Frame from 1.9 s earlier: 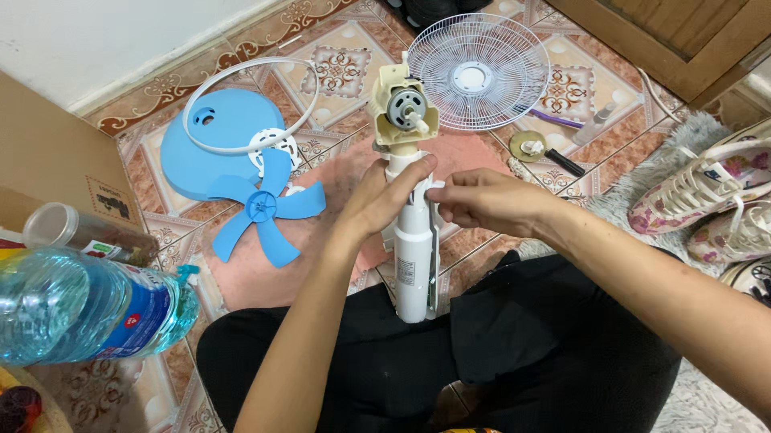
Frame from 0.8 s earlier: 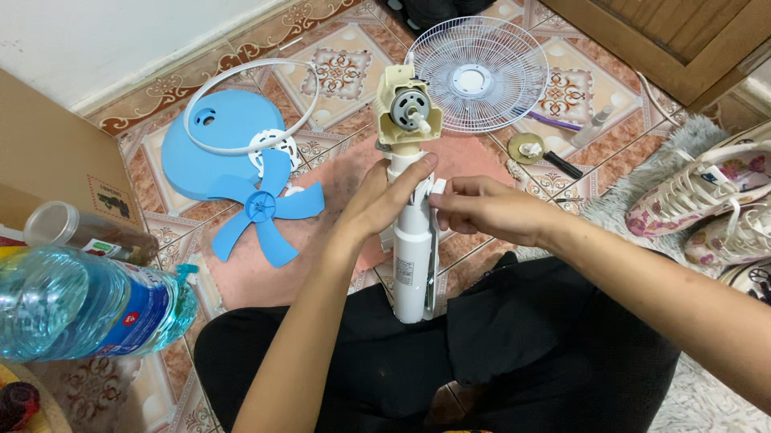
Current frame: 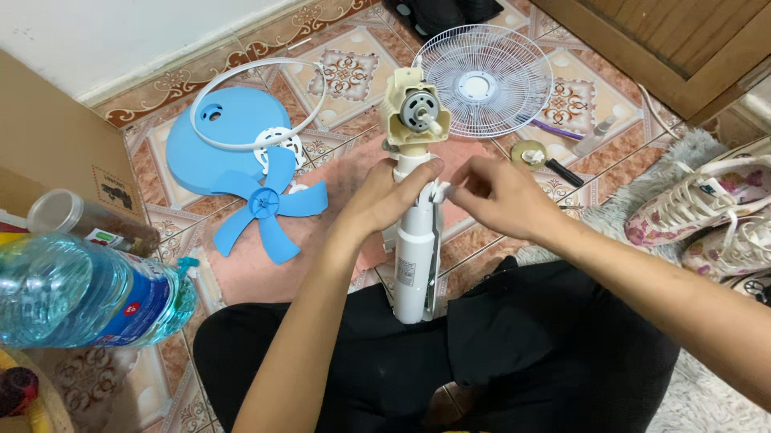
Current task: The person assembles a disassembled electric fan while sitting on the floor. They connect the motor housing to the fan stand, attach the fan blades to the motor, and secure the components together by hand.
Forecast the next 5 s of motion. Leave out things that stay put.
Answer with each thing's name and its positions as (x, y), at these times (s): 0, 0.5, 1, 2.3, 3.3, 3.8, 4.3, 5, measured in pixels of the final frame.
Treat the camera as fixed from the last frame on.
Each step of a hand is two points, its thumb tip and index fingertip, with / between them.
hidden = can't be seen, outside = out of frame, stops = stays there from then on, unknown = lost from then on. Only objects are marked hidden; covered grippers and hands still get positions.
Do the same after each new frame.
cream fan motor head with white neck: (416, 117) (412, 118) (405, 112) stops
white wing knob bolt: (443, 190) (440, 189) (430, 195) stops
left hand: (444, 174)/(429, 193) (445, 177)/(430, 183) (432, 177)/(423, 188) (427, 173)/(415, 188) (426, 173)/(412, 190) (431, 175)/(419, 192) stops
right hand: (452, 202)/(456, 197) (451, 200)/(449, 195) (432, 240)/(426, 230) (443, 244)/(469, 261) (443, 256)/(477, 262) (451, 236)/(439, 191) (439, 257)/(454, 275) (446, 258)/(455, 237)

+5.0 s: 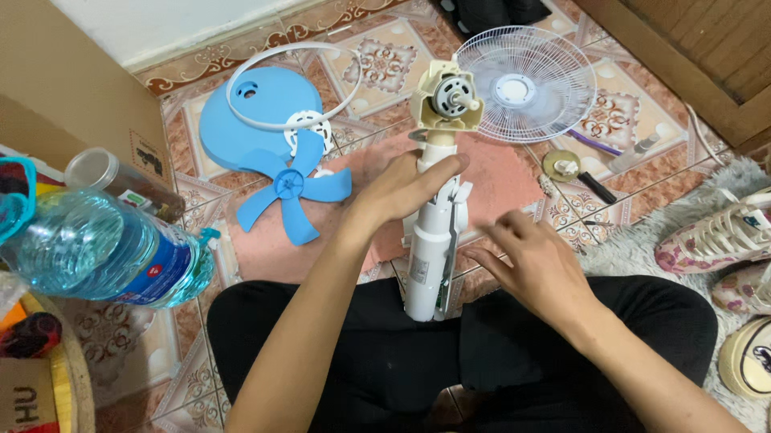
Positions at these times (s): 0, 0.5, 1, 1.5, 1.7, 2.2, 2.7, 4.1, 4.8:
right hand: (470, 259)/(481, 239) (462, 261)/(466, 213) (454, 260)/(470, 197) (467, 240)/(487, 250) (470, 214)/(476, 192) (483, 211)/(478, 181) (465, 201)/(462, 197) (453, 216)/(477, 170) (452, 204)/(465, 198)

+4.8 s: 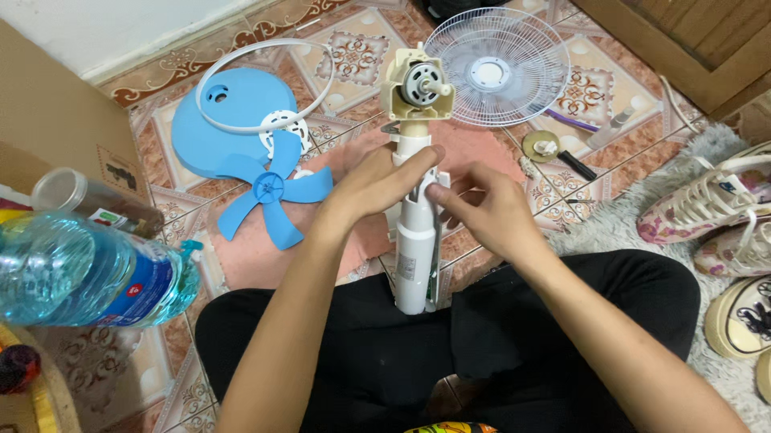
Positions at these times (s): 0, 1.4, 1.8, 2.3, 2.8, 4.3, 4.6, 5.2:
right hand: (432, 195)/(445, 188) (459, 202)/(458, 164) (443, 217)/(466, 195) (442, 252)/(457, 229) (447, 239)/(451, 197) (454, 199)/(468, 209) (463, 171)/(452, 205) (458, 184)/(447, 197)

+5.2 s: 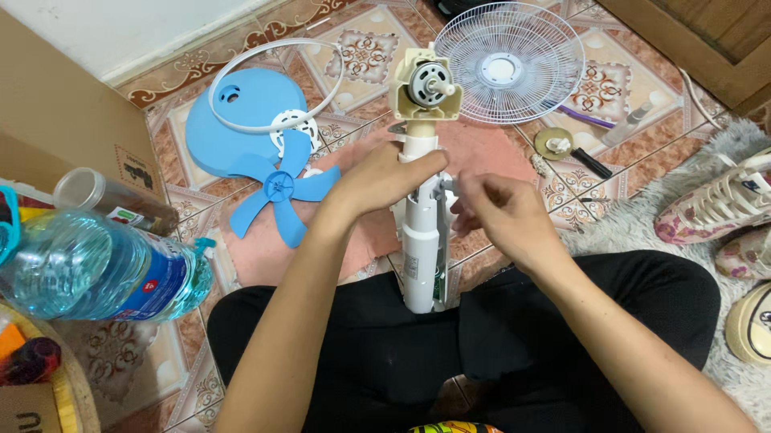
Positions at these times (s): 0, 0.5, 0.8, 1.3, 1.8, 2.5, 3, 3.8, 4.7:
cream fan motor head with white neck: (425, 94) (419, 97) (397, 95) (382, 99) (391, 97) (329, 103) (354, 101) (345, 112) (327, 108)
white stand half with circuit board: (442, 245) (444, 244) (441, 241) (436, 236) (429, 244) (433, 237) (434, 244) (421, 243) (414, 242)
white stand cover half: (420, 245) (424, 242) (425, 239) (423, 236) (418, 237) (360, 252) stops
white wing knob bolt: (453, 185) (452, 186) (445, 184) (483, 179) (472, 191) stops
left hand: (454, 171)/(435, 176) (457, 168)/(438, 173) (439, 165)/(416, 176) (427, 164)/(401, 178) (430, 158)/(406, 186) (387, 147)/(378, 158) (442, 168)/(425, 145) (410, 194)/(441, 142) (366, 194)/(368, 140)
right hand: (466, 183)/(456, 196) (439, 196)/(442, 166) (436, 198)/(439, 179) (468, 189)/(477, 182) (431, 199)/(396, 192) (446, 185)/(435, 221) (430, 170)/(415, 231) (440, 191)/(392, 232) (428, 198)/(386, 251)

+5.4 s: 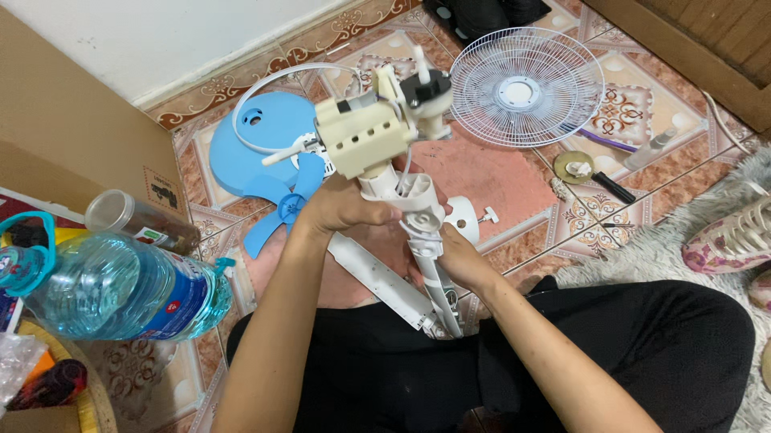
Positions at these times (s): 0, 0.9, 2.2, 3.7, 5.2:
cream fan motor head with white neck: (376, 132) (372, 128) (391, 158) (382, 184) (390, 170)
white stand half with circuit board: (435, 274) (463, 278) (444, 279) (438, 279) (431, 274)
left hand: (413, 225)/(414, 177) (429, 232)/(421, 171) (432, 247)/(419, 187) (435, 247)/(415, 195) (430, 218)/(413, 174)
right hand: (429, 223)/(408, 265) (504, 252)/(445, 281) (479, 201)/(419, 264) (476, 239)/(423, 231) (453, 252)/(425, 241)

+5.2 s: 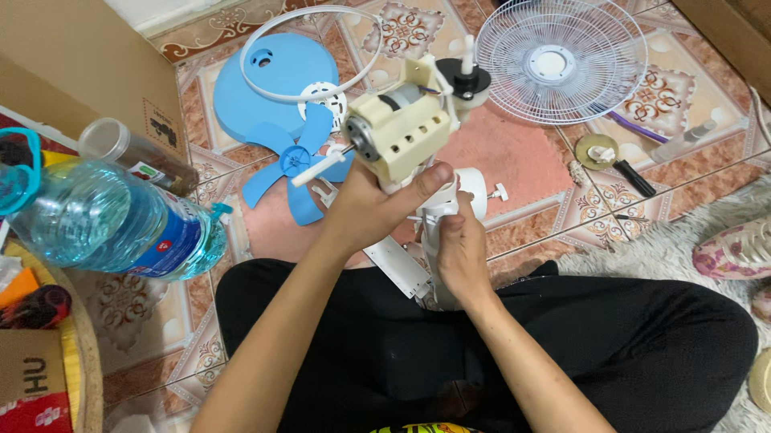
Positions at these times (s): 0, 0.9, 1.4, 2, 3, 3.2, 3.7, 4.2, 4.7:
cream fan motor head with white neck: (407, 126) (434, 128) (480, 117) (454, 126) (435, 138) (438, 136) (450, 135) (408, 127) (410, 95)
white stand half with circuit board: (436, 244) (444, 255) (454, 254) (436, 276) (447, 273) (452, 274) (451, 271) (453, 259) (448, 245)
white wing knob bolt: (499, 192) (499, 192) (499, 192) (499, 192) (499, 192) (499, 192) (502, 193) (532, 182) (508, 203)
left hand: (444, 184)/(432, 134) (463, 195)/(457, 144) (492, 194)/(486, 165) (480, 257)/(459, 171) (449, 268)/(455, 166) (448, 261)/(448, 165) (446, 261)/(450, 165) (435, 248)/(436, 173) (416, 209)/(439, 144)
right hand: (463, 224)/(433, 209) (446, 238)/(445, 208) (481, 240)/(501, 216) (461, 251)/(483, 244) (486, 272)/(489, 264) (525, 238)/(524, 231) (489, 213)/(500, 189) (518, 196)/(523, 182) (480, 217)/(478, 198)

